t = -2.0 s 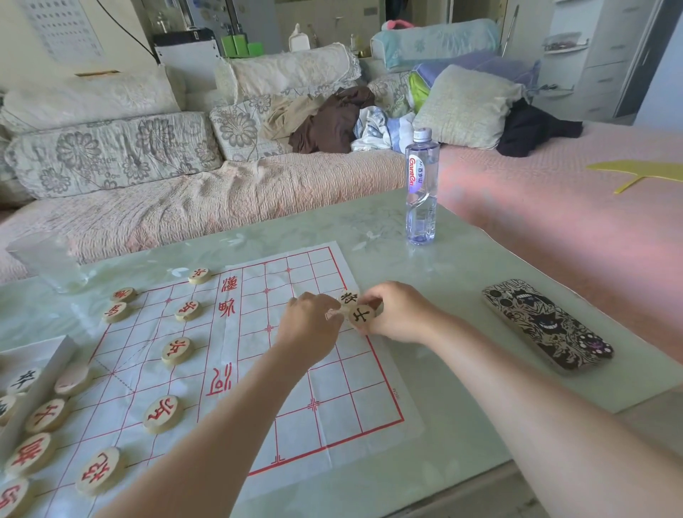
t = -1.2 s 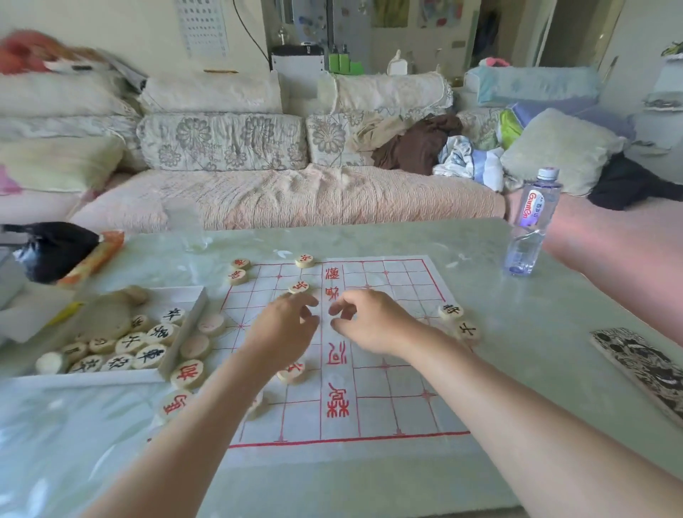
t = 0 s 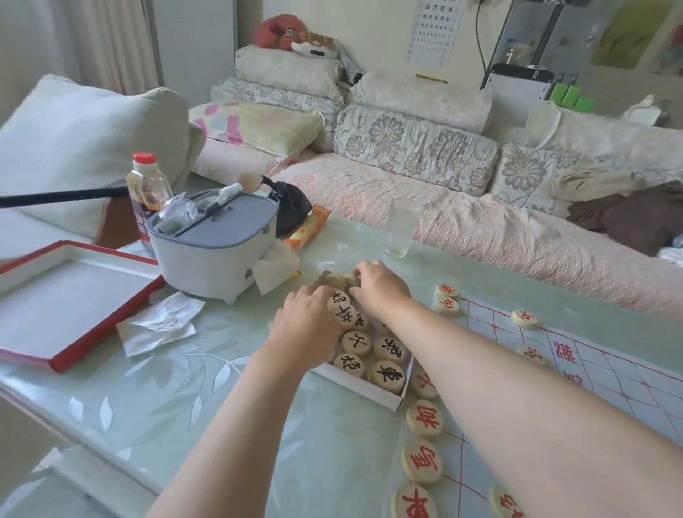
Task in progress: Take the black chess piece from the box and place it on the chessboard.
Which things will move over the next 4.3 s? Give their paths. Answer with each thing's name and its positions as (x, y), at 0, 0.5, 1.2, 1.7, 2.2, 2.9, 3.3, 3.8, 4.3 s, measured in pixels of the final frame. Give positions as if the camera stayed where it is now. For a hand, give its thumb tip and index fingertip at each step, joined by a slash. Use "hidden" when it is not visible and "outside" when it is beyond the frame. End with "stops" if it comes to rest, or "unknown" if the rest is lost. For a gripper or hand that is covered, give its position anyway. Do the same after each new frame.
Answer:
red advisor chess piece (仕): hidden (327, 287) (292, 291) (305, 288) (458, 319) (512, 408) stops
red elephant chess piece (相): hidden hidden hidden (331, 279) (497, 340) (568, 394) (518, 349) (455, 316) (446, 321)
left hand: (329, 314)/(334, 288) (342, 284)/(316, 263) (290, 297)/(277, 268) (308, 289)/(293, 265) (471, 328)/(456, 294) (538, 421)/(521, 386) (513, 338)/(504, 335) (449, 349)/(453, 340) (447, 355)/(445, 345)
right hand: (352, 285)/(357, 276) (344, 303)/(335, 294) (323, 285)/(334, 286) (322, 296)/(326, 269) (481, 347)/(484, 320) (564, 409)/(559, 372) (511, 367)/(514, 334) (448, 324)/(456, 314) (471, 337)/(469, 331)

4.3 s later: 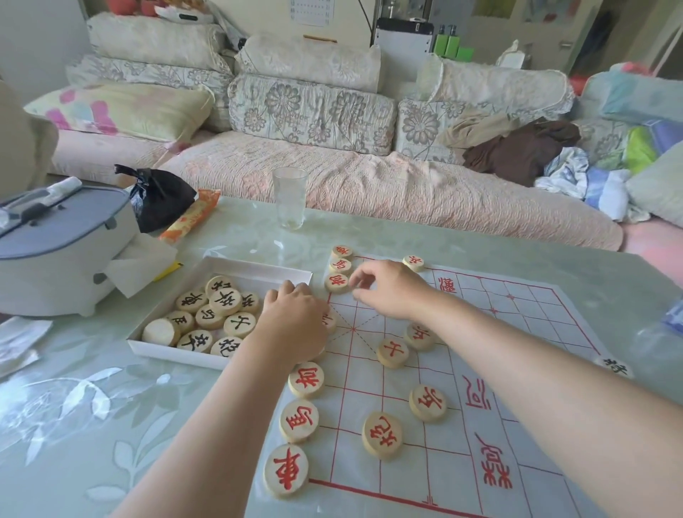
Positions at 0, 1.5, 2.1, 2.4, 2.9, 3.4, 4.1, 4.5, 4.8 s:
black soldier chess piece (卒): (225, 299) hidden (228, 293) (228, 278) (223, 280) (290, 277) (561, 392) (590, 423) (619, 400)
black cannon chess piece (炮): hidden hidden hidden hidden hidden (271, 282) (558, 404) (588, 442) (599, 445)
black elephant chess piece (象): hidden hidden hidden hidden hidden (256, 303) (515, 403) (528, 427) (543, 429)
left hand: (328, 315)/(330, 306) (234, 295)/(239, 280) (163, 321)/(161, 328) (174, 317)/(167, 315) (198, 316)/(193, 317) (262, 299)/(246, 278) (536, 404)/(517, 390) (556, 435)/(537, 399) (576, 433)/(565, 388)
right hand: (352, 292)/(350, 287) (279, 280)/(257, 265) (216, 303)/(221, 277) (214, 283)/(228, 263) (211, 282)/(225, 267) (267, 289)/(274, 268) (551, 411)/(540, 383) (580, 443)/(562, 410) (614, 419)/(590, 379)

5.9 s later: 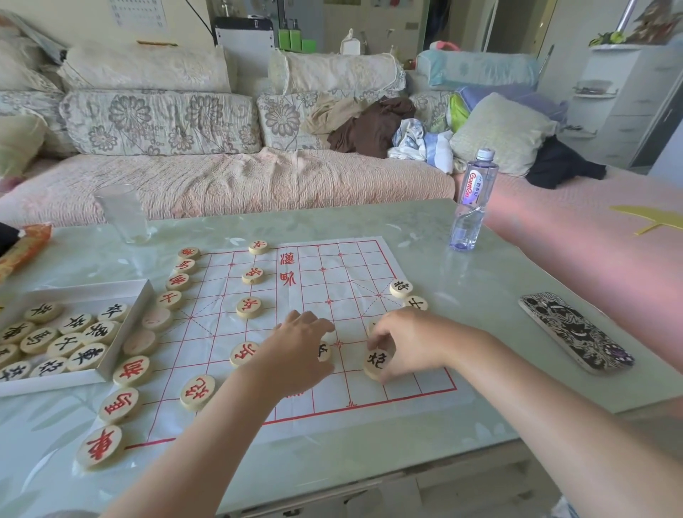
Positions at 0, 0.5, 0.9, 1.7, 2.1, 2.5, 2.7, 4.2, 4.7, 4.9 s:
black soldier chess piece (卒): (374, 329) (374, 329) (380, 319) (338, 338) stops
black elephant chess piece (象): (323, 351) (322, 351) (321, 352) (319, 326) (341, 308) (403, 281) (432, 294) (431, 333) stops
left hand: (336, 353)/(336, 319) (392, 369)/(390, 338) (329, 356)/(331, 322) (322, 344)/(327, 310) (339, 305)/(336, 289) (384, 275)/(382, 268) (404, 301)/(417, 283) (97, 320)/(108, 311) (53, 349)/(72, 323) (83, 345)/(81, 332)
right hand: (377, 378)/(367, 348) (391, 329)/(372, 305) (371, 331)/(363, 306) (332, 310)/(322, 302) (347, 307)/(342, 293) (391, 291)/(395, 277) (420, 302)/(424, 288) (117, 328)/(114, 321) (102, 330)/(66, 328) (80, 337)/(74, 321)

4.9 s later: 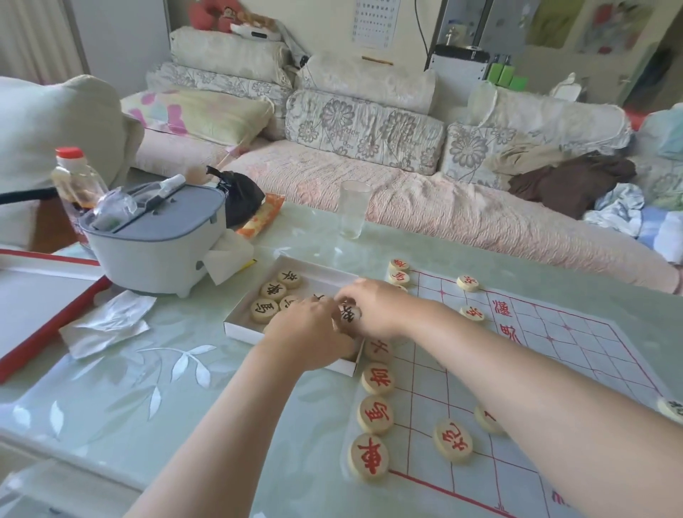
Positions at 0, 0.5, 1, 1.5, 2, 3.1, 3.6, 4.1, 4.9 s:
black elephant chess piece (象): (348, 313) (374, 306) (553, 364) outside outside outside outside outside (669, 365)
black chariot chess piece (車): (344, 344) (343, 321) (507, 362) (642, 447) outside outside outside stops
left hand: (351, 335)/(340, 318) (347, 322)/(350, 319) (505, 358)/(523, 351) (655, 453)/(671, 425) outside outside outside outside/(667, 355) (640, 360)/(625, 340)
right hand: (340, 322)/(332, 303) (365, 319)/(364, 290) (540, 377)/(534, 343) outside outside outside outside outside (659, 358)/(652, 337)

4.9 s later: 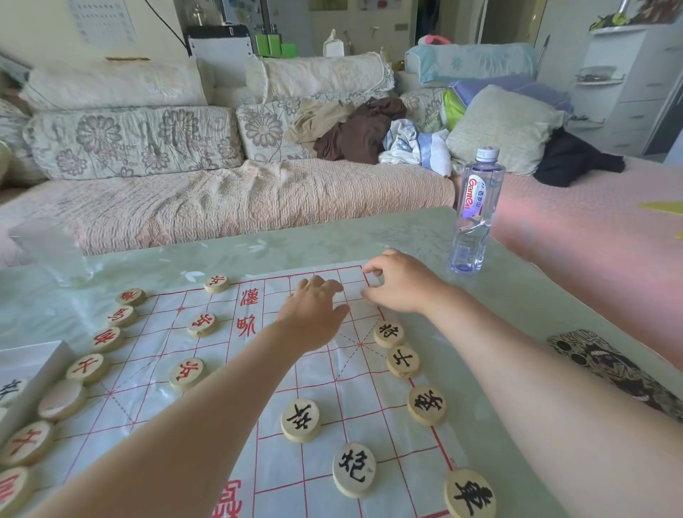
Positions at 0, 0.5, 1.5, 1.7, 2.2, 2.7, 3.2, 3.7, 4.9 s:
red soldier chess piece (兵): outside outside outside outside outside outside (95, 409) (143, 392) (110, 428)
red cannon chess piece (炮): outside outside outside outside outside outside (154, 335) (170, 305) (173, 310)
left hand: (346, 301)/(341, 284) (106, 360)/(119, 347) outside outside outside outside (74, 419)/(92, 390) (127, 398)/(142, 369) (90, 420)/(96, 423)
right hand: (362, 291)/(363, 270) (126, 356)/(125, 340) outside outside outside outside (135, 355)/(151, 328) (156, 315)/(168, 299) (92, 474)/(67, 422)

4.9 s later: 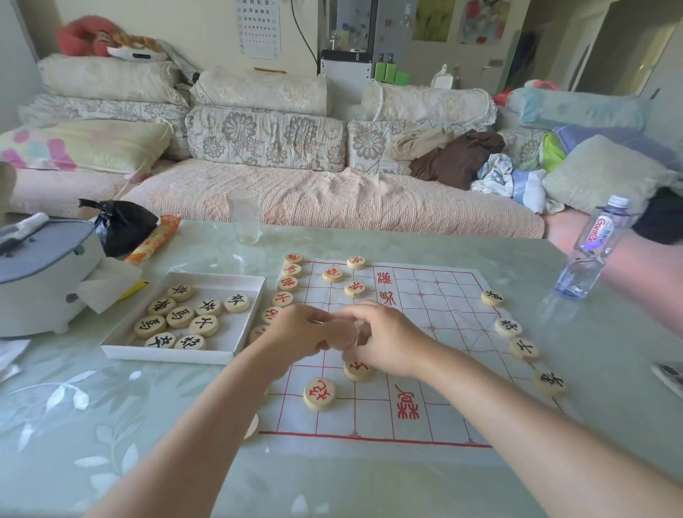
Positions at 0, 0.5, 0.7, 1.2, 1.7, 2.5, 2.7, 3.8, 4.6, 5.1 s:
red soldier chess piece (兵): (341, 333) (360, 412) (357, 427) (360, 434) (360, 434) (360, 434) (360, 434) hidden hidden hidden
black advisor chess piece (士): (204, 324) (204, 324) (204, 324) (204, 324) (204, 324) (210, 322) (216, 312) (488, 293) (509, 305) (504, 311)
black cannon chess piece (炮): (191, 343) (191, 343) (191, 343) (191, 343) (191, 343) (198, 342) (196, 339) (453, 303) hidden hidden
left hand: (343, 323)/(341, 327) (334, 393)/(336, 368) (337, 401)/(332, 371) (304, 359)/(301, 339) (177, 334)/(183, 324) (194, 337)/(199, 329) (200, 335)/(191, 329) (444, 298)/(450, 290) (485, 301)/(500, 295) (463, 293)/(477, 287)
right hand: (345, 354)/(329, 320) (361, 436)/(349, 399) (360, 454)/(346, 406) (322, 373)/(318, 353) (231, 316)/(208, 307) (216, 325)/(206, 308) (214, 324)/(211, 299) (481, 301)/(482, 286) (499, 311)/(507, 299) (503, 300)/(503, 294)

